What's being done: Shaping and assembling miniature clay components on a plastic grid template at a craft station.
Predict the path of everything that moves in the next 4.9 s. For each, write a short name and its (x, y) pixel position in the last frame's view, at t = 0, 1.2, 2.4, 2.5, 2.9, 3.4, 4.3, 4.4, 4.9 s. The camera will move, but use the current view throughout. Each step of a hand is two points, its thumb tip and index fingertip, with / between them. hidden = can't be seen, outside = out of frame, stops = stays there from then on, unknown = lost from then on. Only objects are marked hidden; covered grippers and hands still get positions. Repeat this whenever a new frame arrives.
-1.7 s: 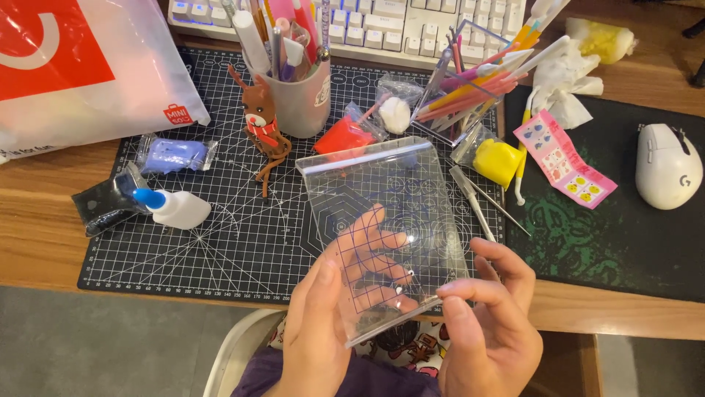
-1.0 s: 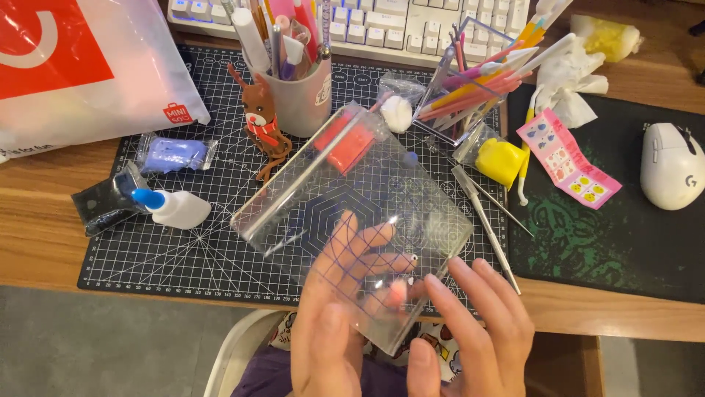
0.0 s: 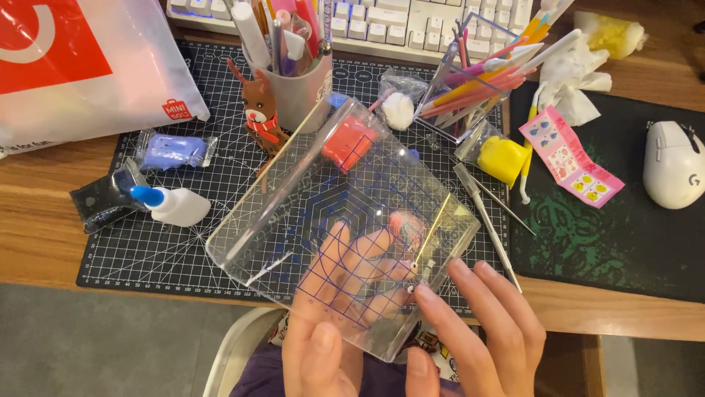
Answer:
clear plastic grid template: (346, 228) (344, 228) (337, 227) (338, 227) (353, 216) (352, 219) (350, 255) (346, 237) (346, 217)
left hand: (324, 320)/(341, 234) (333, 318)/(347, 236) (354, 329)/(375, 251) (350, 325)/(348, 241) (330, 281)/(343, 217) (338, 297)/(353, 223) (308, 258)/(307, 212) (308, 246)/(303, 199) (294, 242)/(285, 196)
right hand: (422, 346)/(420, 291) (417, 330)/(414, 289) (417, 318)/(412, 280) (416, 318)/(412, 277) (428, 320)/(431, 273) (411, 323)/(414, 274) (446, 302)/(441, 274) (443, 309)/(440, 281) (459, 345)/(455, 317)

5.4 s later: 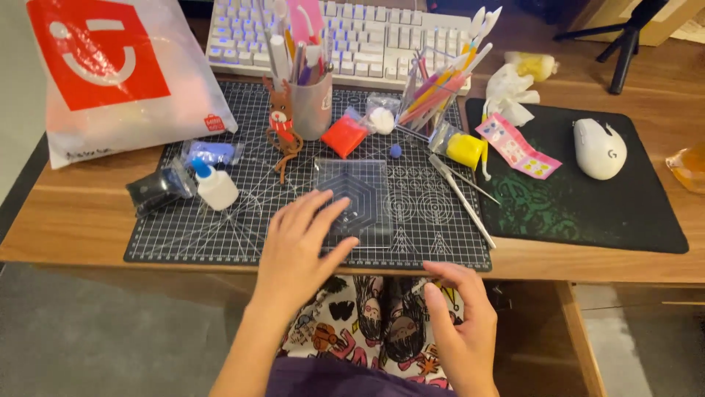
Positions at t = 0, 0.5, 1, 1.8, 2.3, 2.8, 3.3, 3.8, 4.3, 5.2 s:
bag of black clay: (160, 187) (160, 187) (160, 187) (160, 187) (160, 187) (160, 187) (160, 187) (160, 187) (107, 220) (391, 227)
left hand: (354, 240)/(346, 199) (368, 227)/(365, 203) (369, 227)/(367, 202) (370, 225)/(362, 198) (374, 229)/(363, 197) (369, 228)/(360, 194) (358, 216)/(359, 195) (242, 209)/(238, 201) (163, 215)/(88, 215) (416, 251)/(403, 237)
right hand: (432, 286)/(426, 266) (420, 216)/(416, 203) (419, 218)/(417, 205) (420, 220)/(418, 208) (420, 220)/(417, 209) (411, 217)/(406, 207) (390, 223)/(386, 201) (388, 212)/(387, 194) (377, 222)/(374, 203) (413, 258)/(420, 263)

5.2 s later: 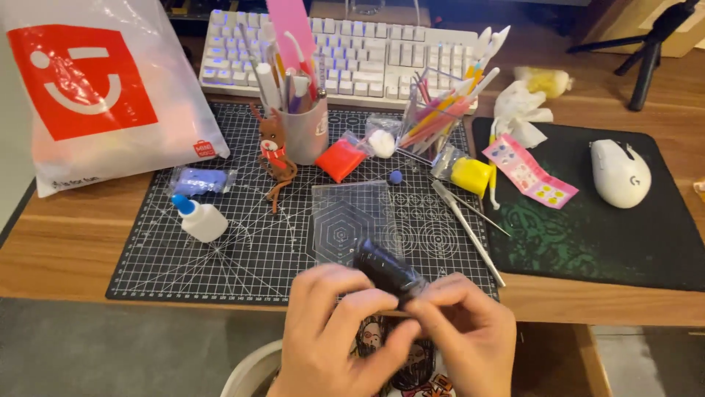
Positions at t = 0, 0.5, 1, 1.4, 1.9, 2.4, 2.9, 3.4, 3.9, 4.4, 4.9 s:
bag of black clay: (387, 271) (342, 269) (363, 240) (388, 259) (385, 268) (379, 255) (377, 257) (371, 252) (379, 254) (379, 253) (376, 249)
left hand: (410, 315)/(395, 296) (345, 320)/(324, 321) (375, 256)/(361, 267) (389, 243)/(371, 259) (403, 294)/(402, 217) (375, 262)/(390, 206) (383, 252)/(390, 207) (369, 251)/(378, 200) (376, 245)/(389, 204) (388, 246)/(391, 198) (381, 263)/(382, 196)
right hand: (411, 307)/(418, 312) (333, 334)/(363, 335) (370, 267)/(389, 289) (397, 251)/(409, 286) (406, 250)/(423, 288) (387, 249)/(385, 236) (386, 251)/(383, 248) (387, 248)/(385, 237) (388, 256)/(386, 249) (396, 250)/(394, 250) (423, 242)/(412, 247)

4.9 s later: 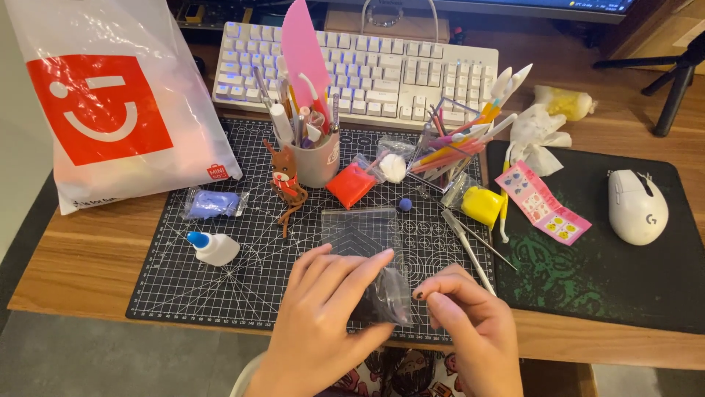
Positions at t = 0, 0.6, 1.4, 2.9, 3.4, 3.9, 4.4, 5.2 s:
bag of black clay: (382, 298) (376, 295) (263, 272) (289, 282) (282, 267) (319, 285) (354, 309) (353, 306)
left hand: (387, 315)/(391, 254) (388, 317)/(387, 252) (275, 268)/(268, 268) (328, 282)/(292, 236) (286, 259)/(293, 256) (314, 278)/(325, 265) (353, 288)/(359, 291) (356, 285)/(362, 286)
right hand: (429, 295)/(418, 298) (438, 284)/(419, 284) (477, 282)/(472, 277) (392, 249)/(392, 252) (419, 249)/(409, 254) (408, 266)/(404, 264) (374, 294)/(385, 291) (376, 290)/(394, 304)

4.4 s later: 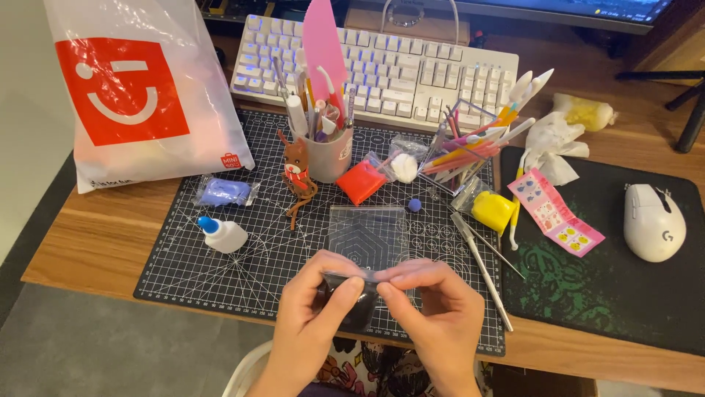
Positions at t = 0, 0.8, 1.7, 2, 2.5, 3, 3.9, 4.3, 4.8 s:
bag of black clay: (358, 300) (356, 296) (364, 293) (370, 300) (375, 294) (376, 300) (377, 301) (376, 306) (368, 320)
left hand: (358, 279)/(364, 283) (361, 278)/(367, 279) (369, 284)/(368, 279) (374, 290)/(375, 293) (366, 282)/(375, 274) (375, 286)/(373, 289) (374, 285)/(372, 289) (373, 287)/(372, 289) (376, 309)/(372, 313)
right hand: (379, 287)/(390, 284) (381, 283)/(398, 298) (386, 289)/(406, 309) (380, 295)/(403, 313) (403, 294)/(424, 306) (402, 293)/(423, 307) (399, 294)/(419, 308) (399, 296)/(421, 313) (385, 309)/(411, 325)

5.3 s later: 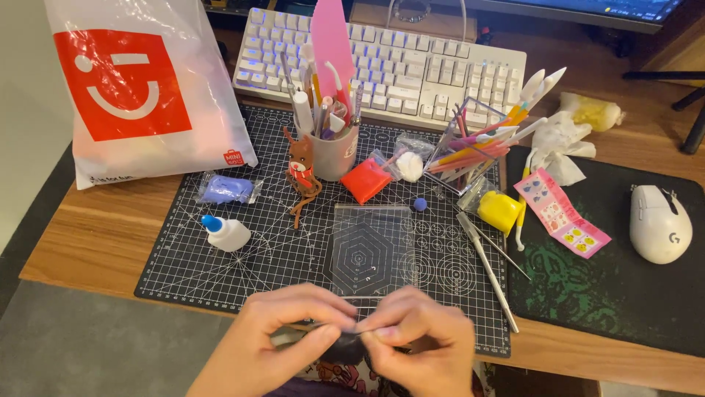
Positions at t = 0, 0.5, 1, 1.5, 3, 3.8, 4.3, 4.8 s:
bag of black clay: (346, 343) (141, 251) (198, 229) stops
left hand: (338, 325)/(359, 325) (100, 237)/(100, 236) (170, 227)/(169, 205) (324, 291)/(329, 276) (420, 293)/(427, 287) (437, 311)/(449, 283) (439, 308)/(450, 288) (444, 301)/(452, 282)
right hand: (360, 332)/(389, 349) (428, 312)/(433, 310) (478, 281)/(475, 290) (501, 267)/(475, 304) (454, 288)/(435, 299) (446, 288)/(439, 280) (443, 287)/(436, 283) (444, 280)/(441, 274)

